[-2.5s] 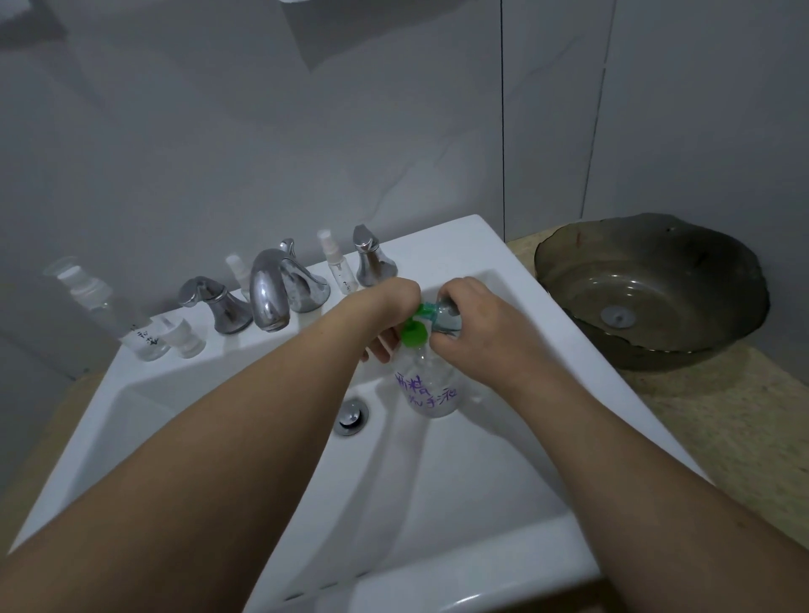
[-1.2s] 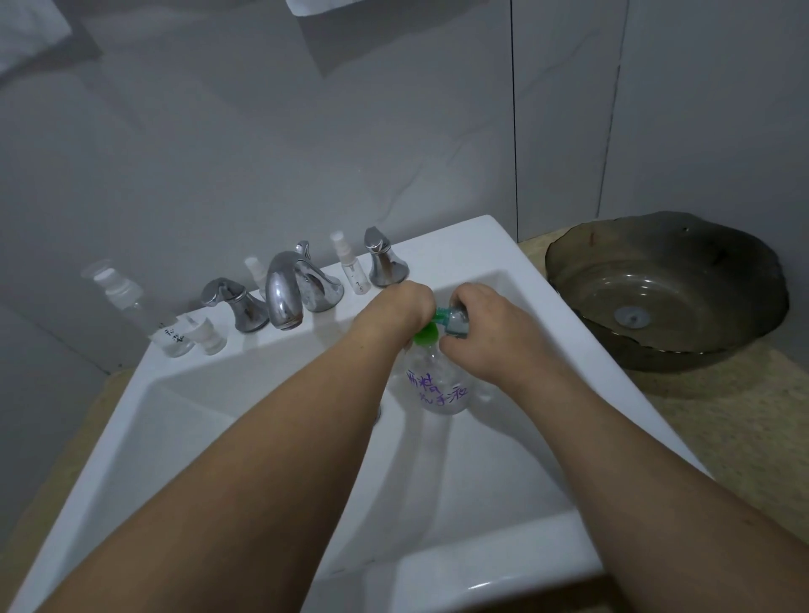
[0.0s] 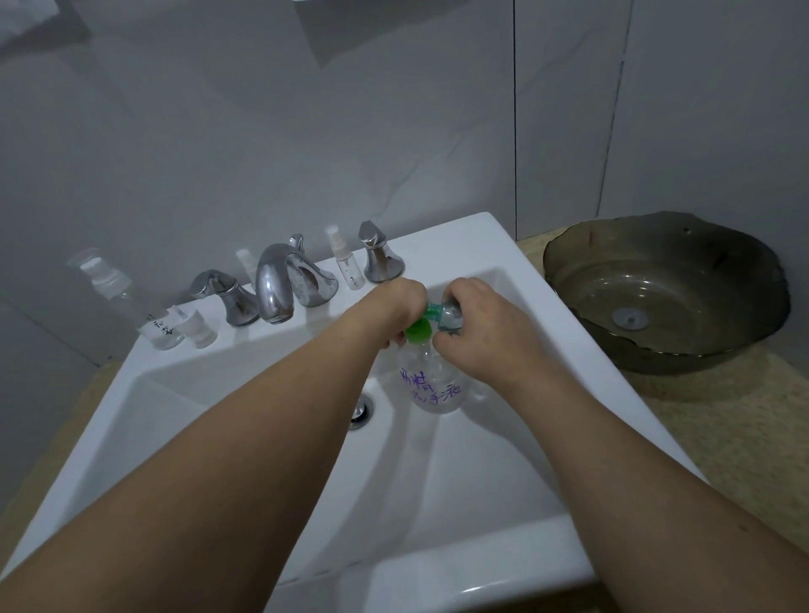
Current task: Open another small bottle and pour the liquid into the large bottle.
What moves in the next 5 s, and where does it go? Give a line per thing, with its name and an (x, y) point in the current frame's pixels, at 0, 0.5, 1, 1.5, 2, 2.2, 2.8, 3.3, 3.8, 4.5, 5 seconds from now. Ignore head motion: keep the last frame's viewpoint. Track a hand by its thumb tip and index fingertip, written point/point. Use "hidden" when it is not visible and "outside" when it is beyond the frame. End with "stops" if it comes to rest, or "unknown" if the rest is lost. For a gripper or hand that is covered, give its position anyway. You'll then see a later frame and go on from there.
left hand: (406, 312)/(415, 334) (403, 303)/(412, 331) (405, 312)/(415, 332) (407, 300)/(415, 328) (405, 307)/(415, 328) (416, 297)/(419, 332) (401, 315)/(412, 330) (414, 300)/(416, 333) (402, 317)/(412, 334) (406, 302)/(415, 325) (405, 307)/(413, 323)

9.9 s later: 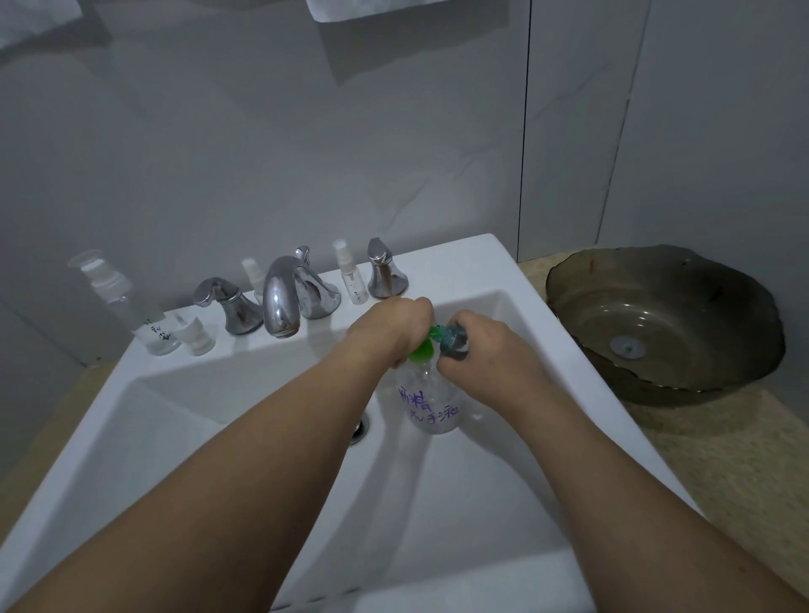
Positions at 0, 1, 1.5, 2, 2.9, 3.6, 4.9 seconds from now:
left hand: (403, 320)/(409, 333) (408, 320)/(413, 338) (409, 323)/(413, 346) (417, 313)/(416, 343) (418, 312)/(418, 345) (402, 324)/(414, 337) (408, 329)/(414, 348)

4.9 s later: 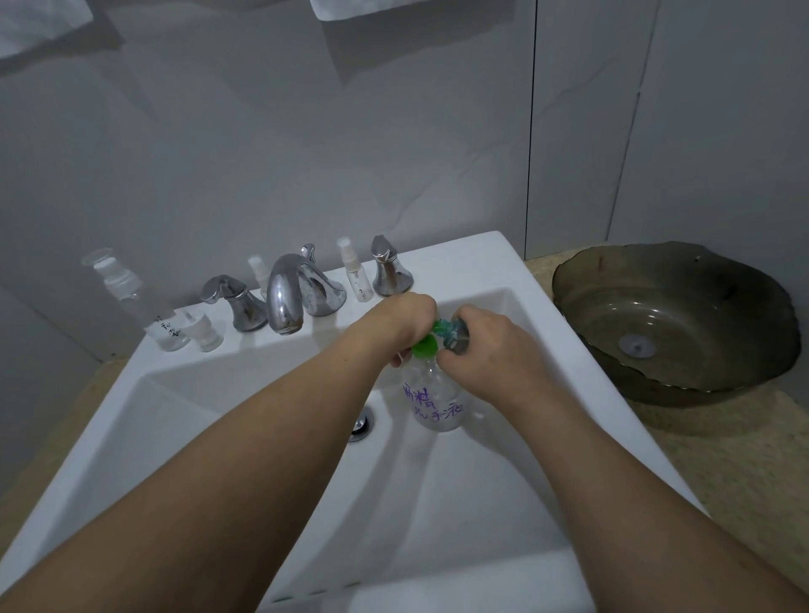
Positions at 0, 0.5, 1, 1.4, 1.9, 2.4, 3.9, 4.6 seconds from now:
left hand: (412, 327)/(418, 345) (407, 327)/(414, 321) (421, 318)/(421, 353) (412, 322)/(416, 346) (409, 322)/(414, 331) (419, 312)/(419, 342) (406, 327)/(412, 326) (412, 325)/(418, 342)

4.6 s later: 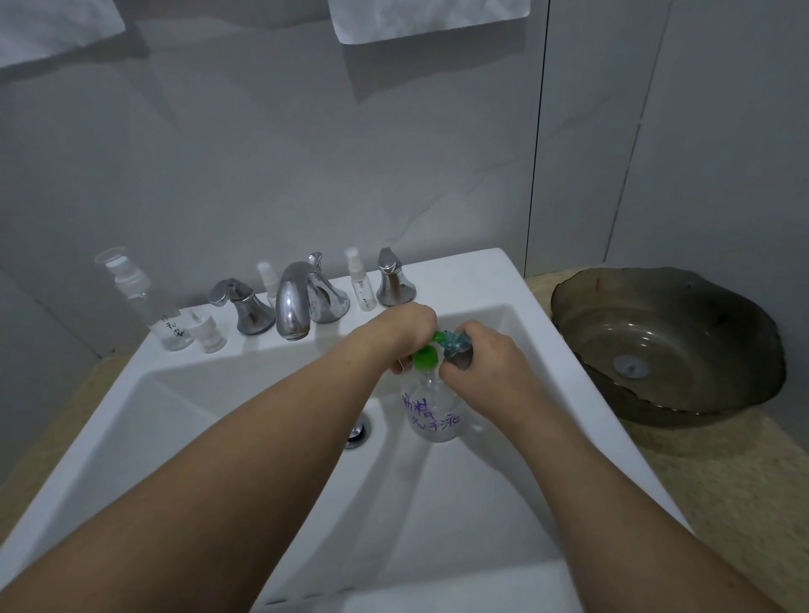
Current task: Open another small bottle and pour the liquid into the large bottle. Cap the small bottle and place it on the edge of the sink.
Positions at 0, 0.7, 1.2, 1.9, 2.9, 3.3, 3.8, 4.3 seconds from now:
small teal bottle: (459, 349) (459, 352) (464, 351) (474, 356) (303, 400) (281, 376) stops
left hand: (413, 336)/(418, 353) (408, 331)/(418, 338) (424, 310)/(425, 348) (419, 307)/(420, 354) (245, 420)/(257, 441) (200, 356)/(208, 358) (215, 334)/(190, 329) (209, 329)/(187, 324)
right hand: (446, 359)/(456, 351) (450, 364)/(459, 353) (449, 362)/(457, 351) (447, 363)/(467, 349) (272, 411)/(292, 410) (253, 384)/(271, 382) (248, 378)/(263, 369) (256, 386)/(271, 378)

